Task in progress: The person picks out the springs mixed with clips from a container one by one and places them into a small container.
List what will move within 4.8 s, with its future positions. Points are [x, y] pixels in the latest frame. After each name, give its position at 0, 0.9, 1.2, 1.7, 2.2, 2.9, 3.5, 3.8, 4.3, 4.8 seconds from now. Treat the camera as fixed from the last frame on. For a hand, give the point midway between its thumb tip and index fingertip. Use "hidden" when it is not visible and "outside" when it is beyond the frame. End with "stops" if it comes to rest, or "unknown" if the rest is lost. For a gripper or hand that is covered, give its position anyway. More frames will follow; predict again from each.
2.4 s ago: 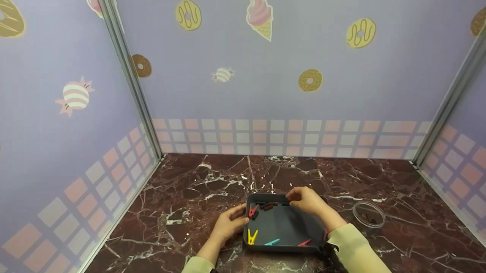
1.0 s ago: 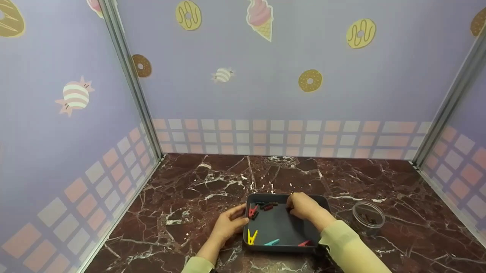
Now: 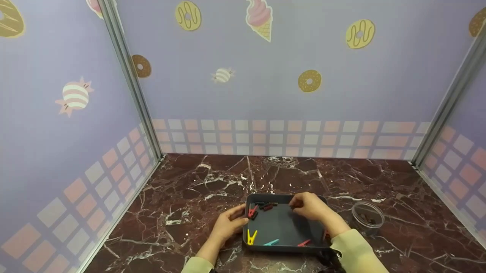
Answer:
small dark spring: [294, 208] [303, 207] [307, 205] [317, 202] [327, 199] [344, 198] [363, 201] [370, 203] hidden hidden
right hand: [290, 205] [296, 206] [300, 204] [308, 200] [319, 197] [336, 195] [358, 199] [365, 200] stops

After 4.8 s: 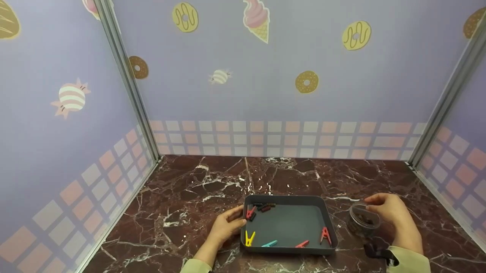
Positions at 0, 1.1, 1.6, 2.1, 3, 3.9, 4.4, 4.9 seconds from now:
right hand: [364, 201] [349, 195] [338, 192] [326, 191] [297, 196] [269, 196] [264, 201] [263, 206]

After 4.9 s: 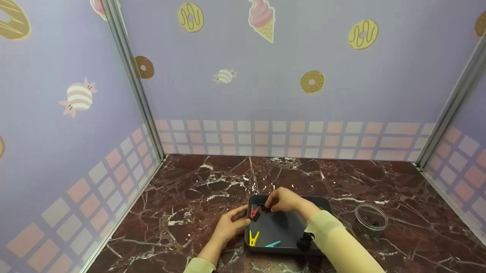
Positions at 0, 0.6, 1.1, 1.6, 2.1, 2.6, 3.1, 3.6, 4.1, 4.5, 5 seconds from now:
small red spring: [270, 209] [274, 213] [276, 213] [279, 211] [288, 208] [300, 207] [316, 207] [334, 204] [351, 202] [362, 205] [369, 207]
right hand: [267, 206] [274, 212] [276, 210] [278, 209] [285, 208] [296, 208] [311, 207] [326, 203] [344, 202] [357, 205] [365, 207]

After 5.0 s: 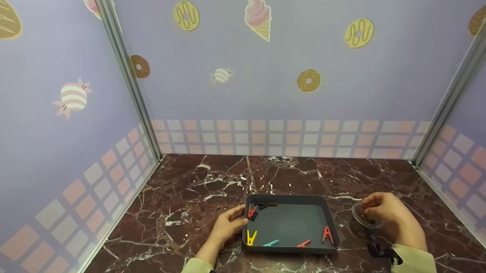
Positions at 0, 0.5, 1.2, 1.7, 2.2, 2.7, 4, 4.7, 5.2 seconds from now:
small red spring: [365, 206] [364, 215] stops
right hand: [361, 205] [363, 205] [354, 201] [342, 196] [323, 194] [306, 195] [272, 200] [274, 206] [272, 208]

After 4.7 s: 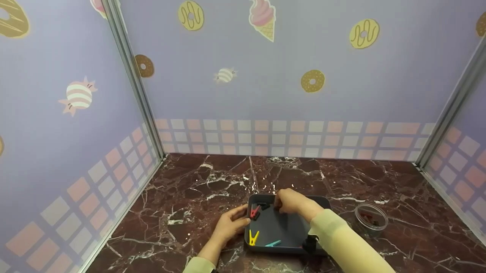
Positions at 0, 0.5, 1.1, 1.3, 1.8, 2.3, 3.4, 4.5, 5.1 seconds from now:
small brown spring: [276, 208] [276, 210] [278, 213] [279, 212] [283, 212] [294, 210] [312, 207] [334, 201] [351, 200]
right hand: [277, 206] [275, 208] [279, 210] [281, 209] [283, 208] [292, 209] [306, 205] [328, 199] [343, 197]

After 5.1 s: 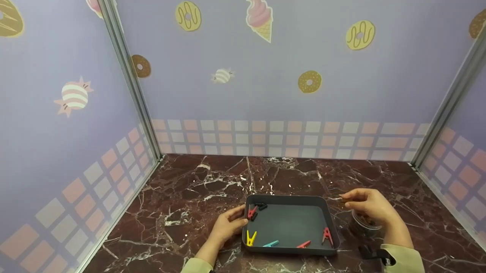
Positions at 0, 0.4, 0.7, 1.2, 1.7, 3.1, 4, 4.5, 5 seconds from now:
small brown spring: [348, 200] [359, 203] [366, 205] [367, 213] hidden hidden hidden hidden hidden
right hand: [340, 197] [352, 201] [360, 203] [363, 204] [363, 204] [347, 200] [319, 197] [300, 197] [281, 196]

